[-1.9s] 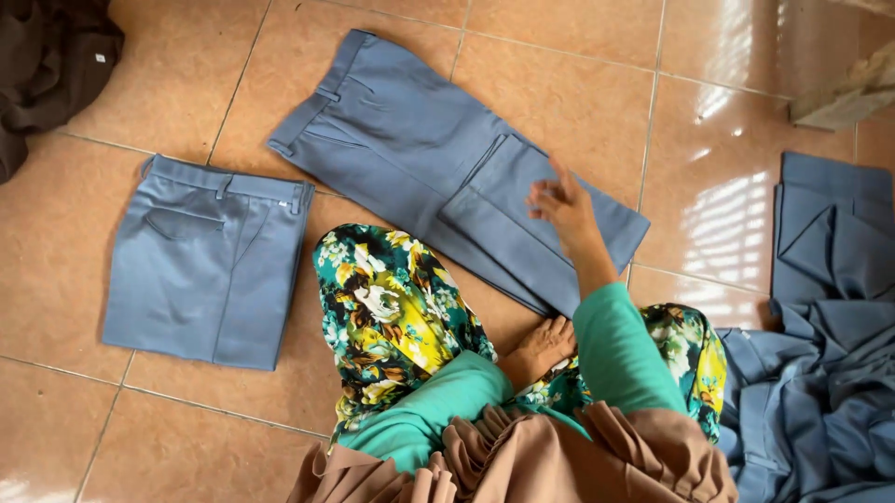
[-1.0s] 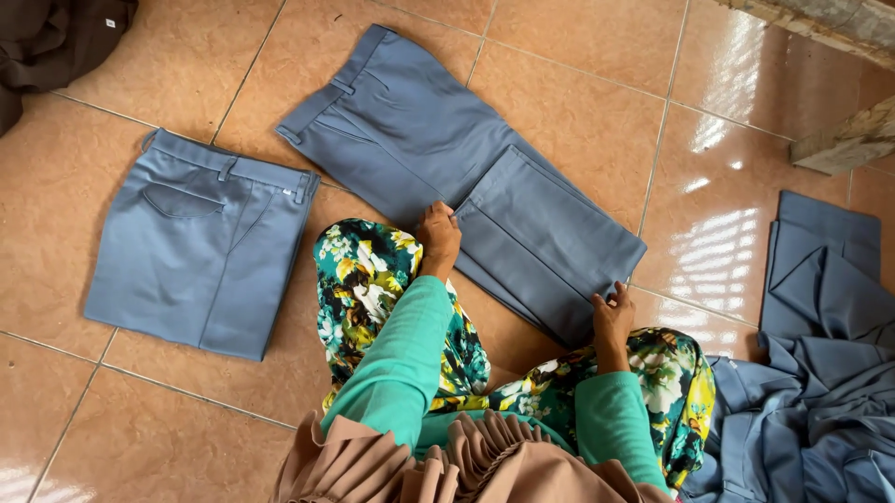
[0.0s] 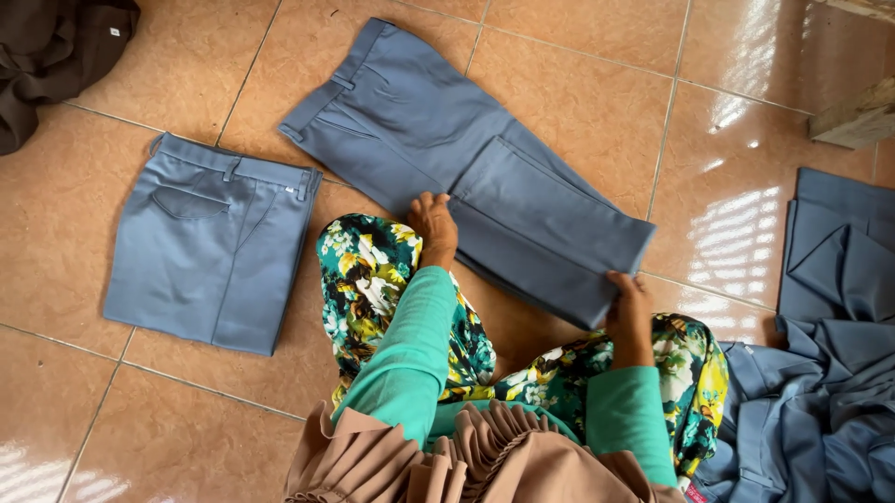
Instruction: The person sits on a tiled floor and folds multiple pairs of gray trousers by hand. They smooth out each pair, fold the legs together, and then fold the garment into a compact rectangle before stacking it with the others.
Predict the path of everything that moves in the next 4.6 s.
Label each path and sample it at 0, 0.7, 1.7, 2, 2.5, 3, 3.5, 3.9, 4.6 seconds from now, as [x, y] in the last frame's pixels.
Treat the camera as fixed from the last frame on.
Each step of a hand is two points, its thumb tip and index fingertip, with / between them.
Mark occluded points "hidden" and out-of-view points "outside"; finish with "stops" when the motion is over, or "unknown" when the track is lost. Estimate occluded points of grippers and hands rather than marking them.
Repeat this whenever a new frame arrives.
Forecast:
gray-blue trousers: [461, 170] [553, 203] [575, 225] [542, 218] [480, 173] [552, 197] [540, 244] [563, 263] [160, 207]
left hand: [444, 214]/[448, 203] [582, 319]/[564, 329] [495, 242]/[469, 224] [493, 234]/[485, 232] [554, 159]/[515, 134] [546, 268]/[522, 294] [534, 290]/[510, 282] [508, 278]/[501, 265] [158, 319]/[121, 308]
right hand: [608, 273]/[617, 272] [572, 192]/[577, 181] [534, 318]/[568, 264] [541, 312]/[558, 258] [534, 273]/[531, 269] [560, 263]/[566, 274] [606, 249]/[599, 258] [659, 239]/[665, 242] [244, 106]/[262, 89]

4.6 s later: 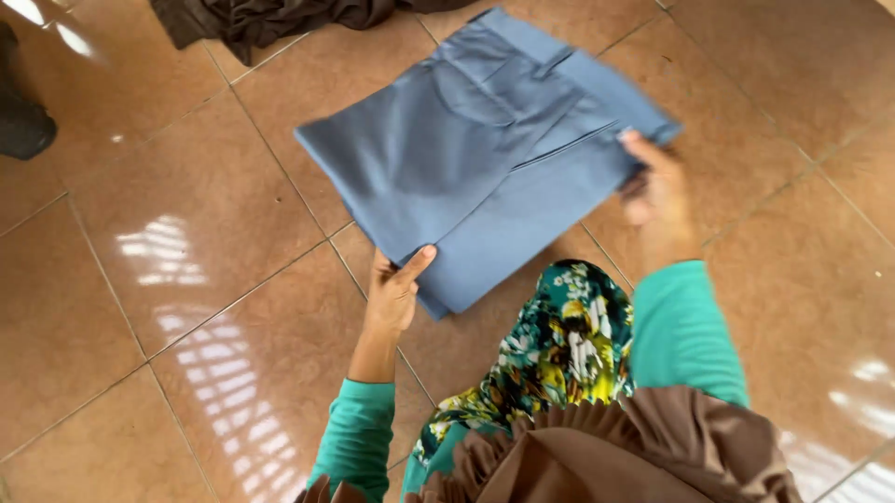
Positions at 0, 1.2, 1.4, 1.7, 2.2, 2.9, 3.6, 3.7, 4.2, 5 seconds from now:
gray-blue trousers: [482, 161] [462, 196] stops
left hand: [437, 252]/[411, 222] [504, 225]/[495, 193] [509, 227]/[498, 196] [543, 215]/[534, 183] [600, 221]/[593, 191] [775, 360]/[779, 328] outside outside outside outside
right hand: [623, 134]/[635, 123] [524, 225]/[531, 187] [524, 237]/[529, 198] [560, 234]/[576, 195] [621, 257]/[653, 227] [777, 393]/[827, 385] outside outside outside outside

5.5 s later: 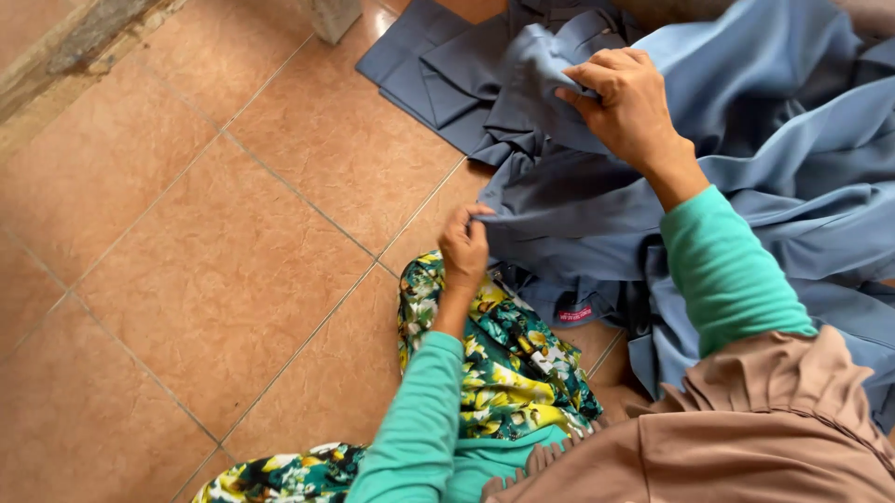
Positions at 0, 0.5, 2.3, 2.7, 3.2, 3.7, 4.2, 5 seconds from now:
gray-blue trousers: [713, 182] [654, 179] [342, 159] [337, 275] [242, 344] [218, 368] [117, 394] [189, 405]
left hand: [475, 222]/[490, 214] [437, 221]/[419, 163] [119, 284]/[97, 277] [155, 462]/[151, 464] [175, 415]/[246, 412] [160, 424]/[199, 401] outside/[35, 451] outside
right hand: [556, 95]/[562, 81] [460, 192]/[457, 187] unknown

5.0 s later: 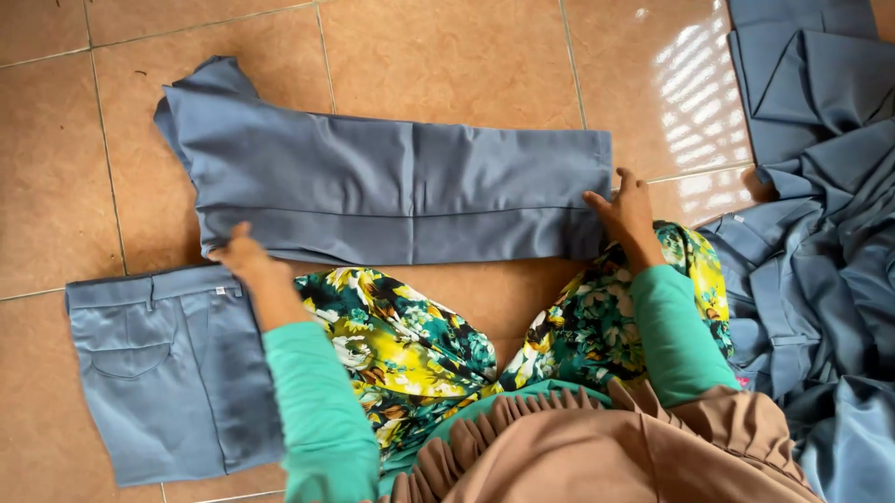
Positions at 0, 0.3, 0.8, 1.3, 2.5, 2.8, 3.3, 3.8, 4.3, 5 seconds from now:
gray-blue trousers: [392, 189] [389, 187] [376, 184] [367, 182] [404, 169] [408, 164] [404, 164] [407, 165] [421, 168] [492, 133]
left hand: [244, 222]/[227, 235] [477, 239]/[452, 189] [460, 172]/[463, 177] [332, 219]/[351, 207] [496, 233]/[497, 198] [452, 231]/[451, 206] [438, 228]/[435, 229] [440, 243]/[437, 220] [442, 227]/[433, 204] [574, 182]/[576, 177]
right hand: [577, 199]/[607, 173] [568, 200]/[602, 164] [589, 154]/[593, 135] [549, 160]/[563, 157] [578, 149]/[585, 142] [596, 144]/[606, 123] [593, 153]/[608, 136] [585, 164]/[618, 152] [627, 128]/[673, 95] unknown

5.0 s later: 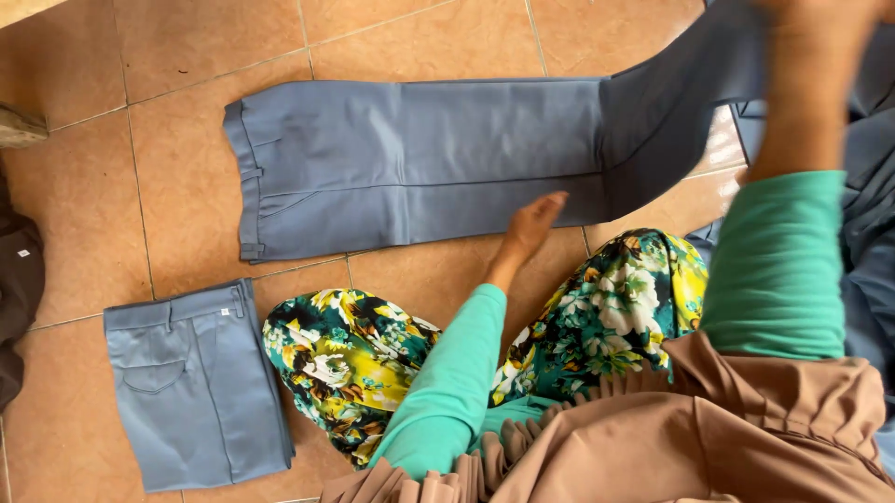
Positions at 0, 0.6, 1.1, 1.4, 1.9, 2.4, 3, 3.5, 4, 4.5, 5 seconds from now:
gray-blue trousers: [475, 156] [416, 164] [408, 166] [448, 177] [414, 204] [452, 188] [446, 212] [340, 234] [435, 181] [437, 230] [308, 246]
left hand: [557, 199]/[563, 194] [428, 199]/[415, 191] [413, 225]/[410, 206] [464, 270]/[459, 238] [548, 288]/[548, 281] [390, 242]/[364, 237] [410, 260]/[407, 261] [345, 217]/[317, 202] [472, 256]/[476, 275] [437, 292]/[430, 286] [253, 328]/[252, 300]

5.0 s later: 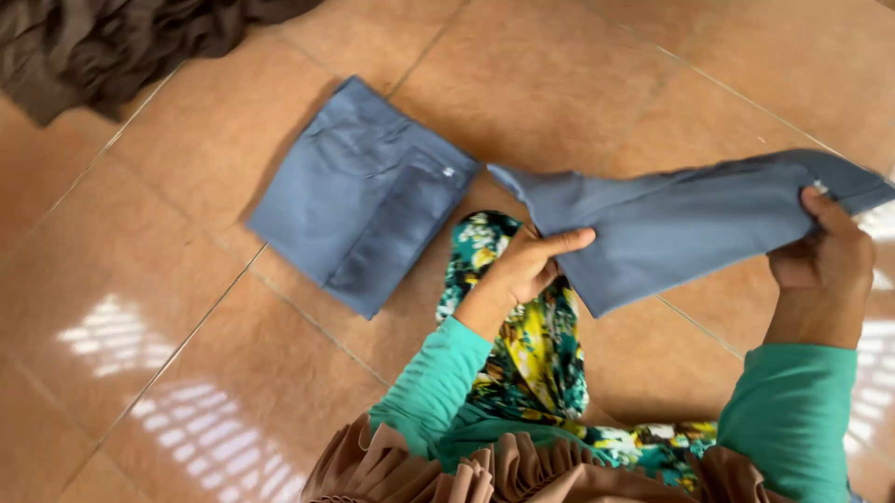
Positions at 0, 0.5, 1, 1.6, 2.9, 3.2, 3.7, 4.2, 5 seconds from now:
gray-blue trousers: [685, 226] [347, 173] [354, 193] [354, 195] [354, 195] [354, 195] hidden hidden hidden
left hand: [588, 238]/[587, 214] [340, 263]/[303, 242] [341, 285]/[304, 279] [407, 217]/[383, 186] [574, 216]/[566, 185] [678, 286]/[677, 256] [870, 492]/outside outside [869, 471]/outside
right hand: [800, 193]/[807, 177] [443, 153]/[467, 136] [447, 193]/[467, 167] [426, 214]/[422, 173] [595, 239]/[619, 205] [695, 307]/[732, 282] outside outside outside

